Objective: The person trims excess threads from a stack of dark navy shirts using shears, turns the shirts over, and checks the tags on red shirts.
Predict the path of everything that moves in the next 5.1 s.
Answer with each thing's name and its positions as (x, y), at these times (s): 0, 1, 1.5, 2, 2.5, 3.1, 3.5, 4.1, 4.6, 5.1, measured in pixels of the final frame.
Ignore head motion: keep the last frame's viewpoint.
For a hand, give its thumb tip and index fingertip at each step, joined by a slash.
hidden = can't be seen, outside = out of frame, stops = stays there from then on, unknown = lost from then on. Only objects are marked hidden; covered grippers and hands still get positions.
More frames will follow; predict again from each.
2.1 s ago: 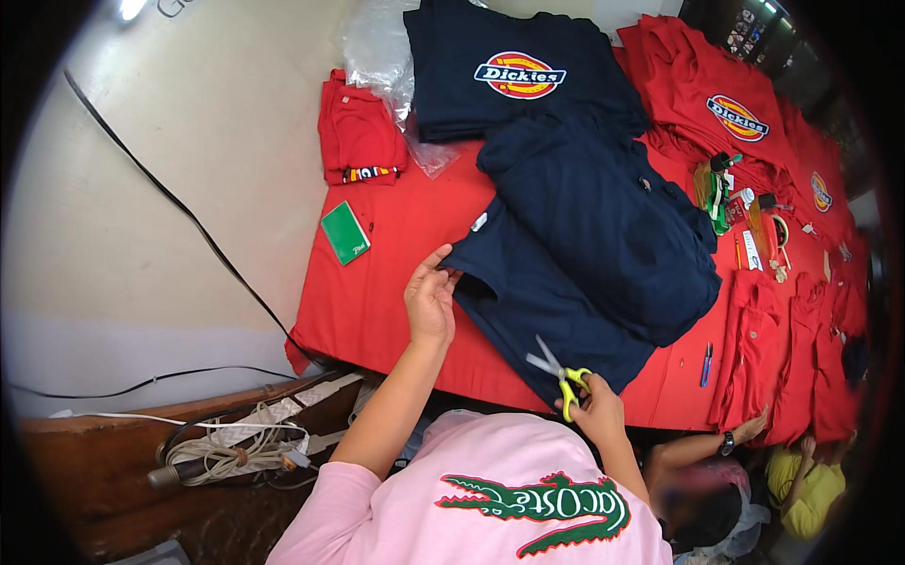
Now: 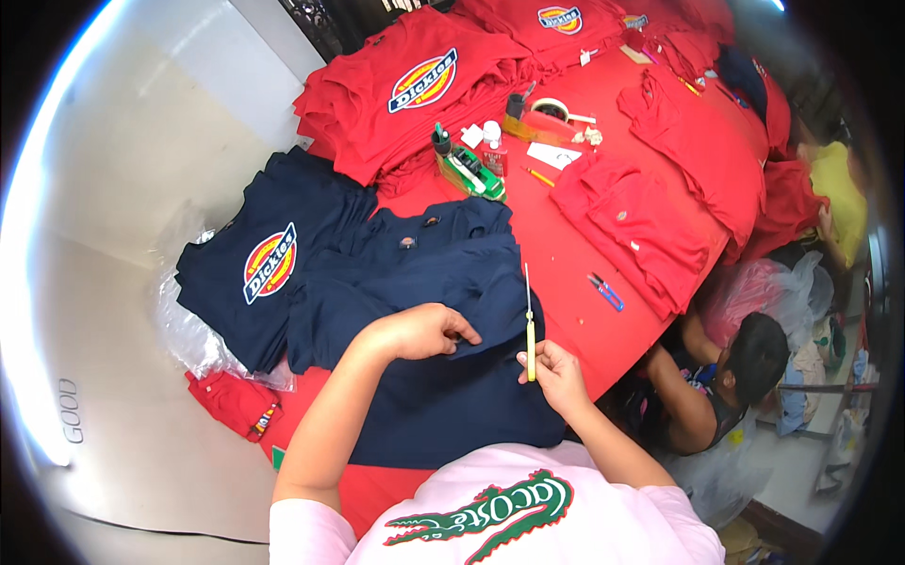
yellow-handled scissors: (530, 328) (516, 392) (515, 389) (519, 386) (577, 278) stops
stack of navy shirts with small chest logos: (431, 332) (437, 346) (436, 343) (435, 343) (418, 334) (402, 359) (405, 356) (406, 369) (412, 356) (419, 354)
left hand: (440, 345)/(468, 336) (502, 373)/(491, 314) (498, 359)/(487, 308) (499, 361)/(486, 308) (500, 367)/(481, 300) (392, 343)/(401, 318) (317, 408)/(319, 402) (349, 398)/(348, 382) (346, 423)/(354, 410) (402, 446)/(404, 422)
right hand: (522, 357)/(528, 358) (508, 430)/(537, 431) (510, 429)/(537, 431) (514, 420)/(539, 425) (577, 304)/(589, 308) (518, 313)/(476, 302) (551, 404)/(541, 398) (506, 302)/(506, 266) (526, 458)/(507, 451) (484, 305)/(477, 251)

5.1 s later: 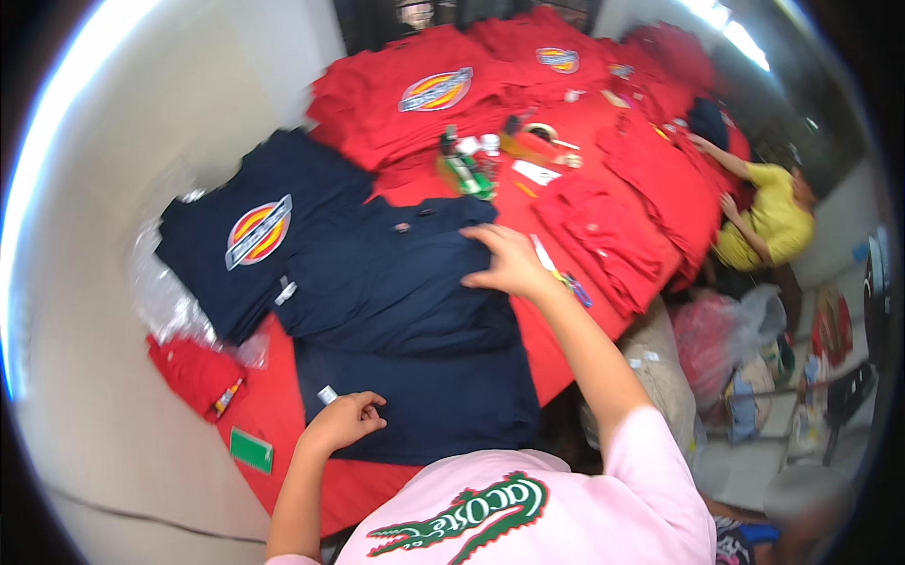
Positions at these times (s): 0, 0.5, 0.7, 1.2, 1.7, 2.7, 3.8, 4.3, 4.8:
stack of navy shirts with small chest logos: (410, 325) (391, 317) (403, 331) (391, 344) (401, 341) (408, 331) (398, 325) (386, 328) (381, 323)
left hand: (381, 426)/(380, 404) (348, 365)/(373, 356) (342, 383)/(369, 375) (331, 431)/(348, 406) (388, 433)/(385, 422) (322, 363)/(324, 364) (308, 395)/(314, 390) (322, 391)/(331, 396) (308, 384)/(322, 393)
right hand: (472, 284)/(470, 235) (423, 373)/(411, 358) (461, 451)/(448, 437) (502, 336)/(518, 332) (488, 398)/(485, 380) (483, 351)/(500, 339) (469, 346)/(484, 335) (478, 357)/(486, 358) (479, 355)/(486, 357)

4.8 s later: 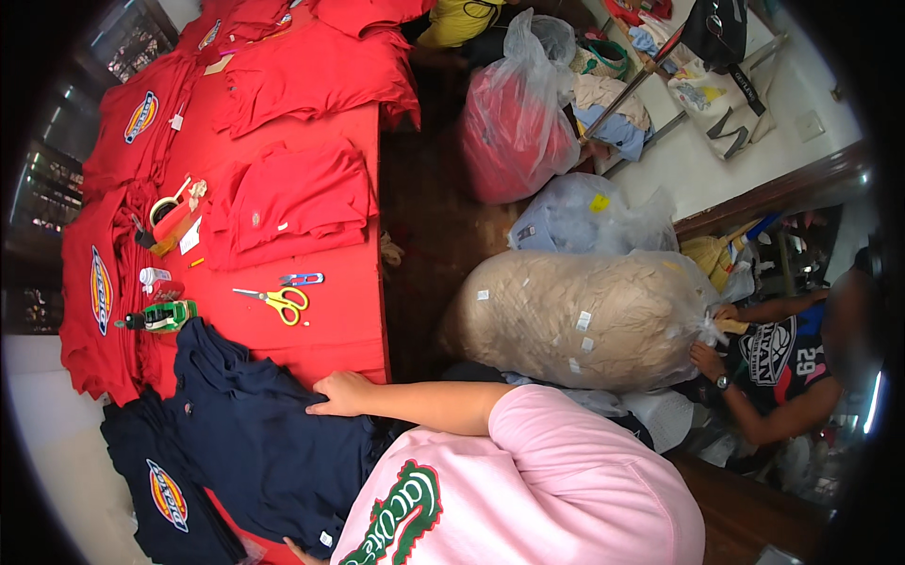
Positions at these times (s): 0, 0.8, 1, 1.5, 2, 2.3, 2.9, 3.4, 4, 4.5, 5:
stack of navy shirts with small chest logos: (269, 438) (294, 419) (304, 417) (335, 416) (335, 416) (335, 416) (327, 420) (437, 387) (402, 418) (325, 469) (289, 460)
left hand: (288, 527)/(305, 515) (324, 523)/(321, 513) (370, 517)/(359, 511) (414, 536)/(402, 540) (297, 472)/(266, 482) (279, 493)/(262, 504) (297, 505)/(306, 512) (462, 442)/(437, 434) (442, 497)/(409, 491) outside (281, 550)/(280, 543)
right hand: (310, 412)/(325, 397) (309, 410)/(331, 384) (320, 390)/(319, 363) (339, 293)/(327, 288) (283, 405)/(247, 390) (232, 357)/(210, 340) (259, 374)/(240, 342) (450, 374)/(427, 375) (432, 337)/(388, 338) (257, 323)/(228, 306) (251, 364)/(229, 343)

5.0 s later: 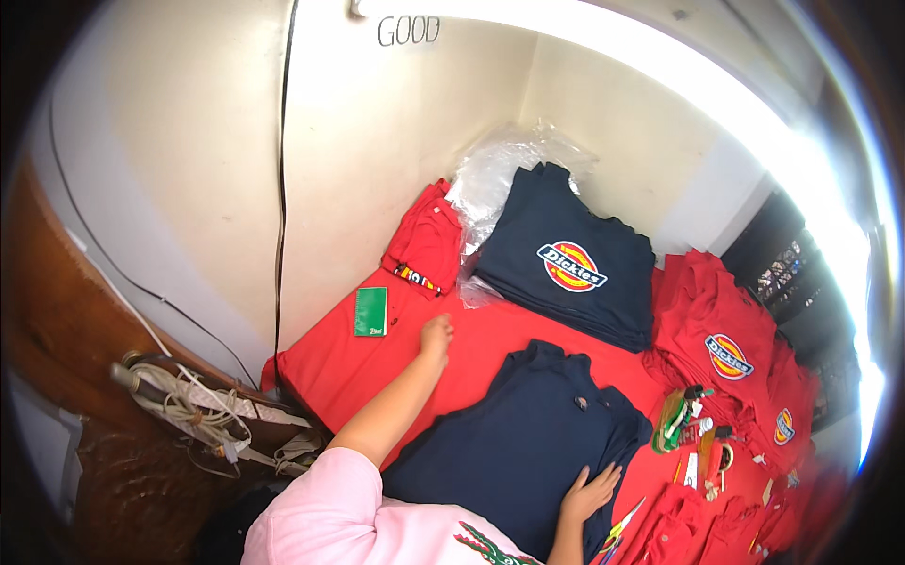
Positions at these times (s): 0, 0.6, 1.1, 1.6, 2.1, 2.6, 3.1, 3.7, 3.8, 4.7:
small bundle of folded red shirts: (424, 243) (439, 236) (432, 290) (412, 390) (405, 384) (405, 380) (390, 383) stops
small white sticker: hidden hidden (448, 256) (431, 361) (428, 375) (433, 393) (425, 403) stops
left hand: (450, 313)/(453, 312) (446, 248)/(444, 250) (412, 320)/(418, 311) (366, 382)/(356, 371) (417, 373)/(427, 364) (421, 404)/(435, 374) (416, 418)/(430, 386) (390, 383)/(420, 385) stops

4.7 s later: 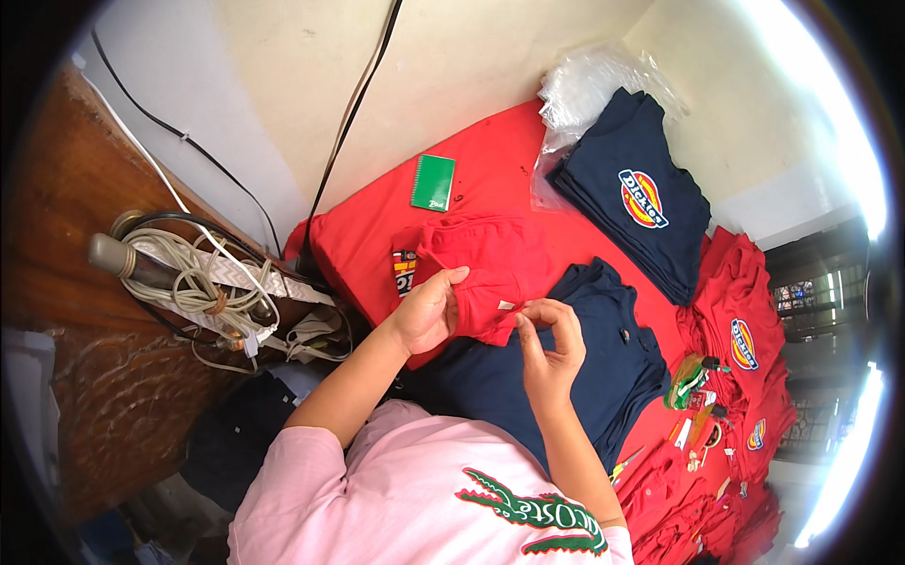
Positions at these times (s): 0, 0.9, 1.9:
small white sticker: (506, 305) (550, 299) (571, 284)
left hand: (463, 268)/(501, 278) (456, 256)/(496, 268) (470, 288)/(479, 295)
right hand: (517, 318)/(526, 308) (546, 307)/(551, 296) (534, 283)/(563, 270)

